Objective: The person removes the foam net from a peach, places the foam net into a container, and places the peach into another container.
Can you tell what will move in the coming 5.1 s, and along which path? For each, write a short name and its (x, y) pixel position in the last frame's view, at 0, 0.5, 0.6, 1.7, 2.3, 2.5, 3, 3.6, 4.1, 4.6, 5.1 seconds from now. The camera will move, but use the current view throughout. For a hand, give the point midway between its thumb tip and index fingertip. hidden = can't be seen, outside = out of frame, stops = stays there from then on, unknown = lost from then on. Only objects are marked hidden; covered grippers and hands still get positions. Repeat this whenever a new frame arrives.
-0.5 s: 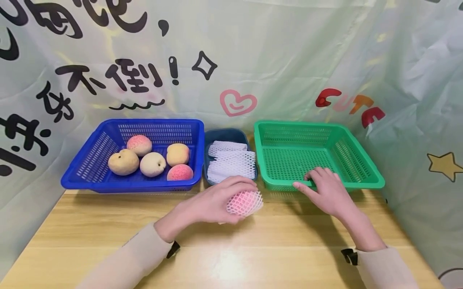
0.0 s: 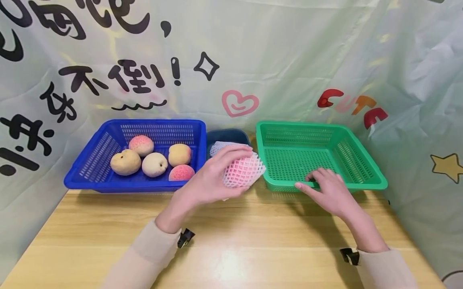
pink and cream peach: (239, 171) (225, 151) (225, 150) (233, 164) (237, 164) (241, 154) (256, 145) (256, 144) (254, 145) (243, 150) (240, 152)
white foam net: (244, 171) (228, 151) (227, 150) (238, 163) (241, 162) (240, 154) (247, 145) (247, 144) (244, 146) (239, 151) (235, 154)
left hand: (253, 173) (238, 153) (236, 152) (247, 165) (251, 166) (247, 158) (222, 141) (230, 147) (234, 153) (231, 162) (236, 164)
right hand: (306, 185) (304, 177) (302, 169) (244, 153) (247, 153) (252, 148) (269, 138) (268, 137) (265, 140) (255, 143) (247, 150)

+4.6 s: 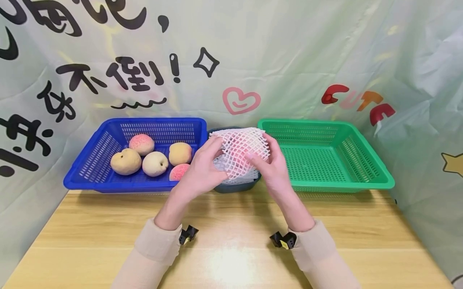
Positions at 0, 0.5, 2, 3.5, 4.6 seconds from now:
pink and cream peach: (245, 149) (242, 151) (234, 151) (198, 132) (163, 138)
white foam net: (240, 150) (237, 153) (238, 149) (242, 142) (229, 156)
left hand: (232, 162) (237, 164) (233, 157) (201, 132) (165, 137)
right hand: (257, 142) (249, 149) (259, 149) (265, 145) (243, 155)

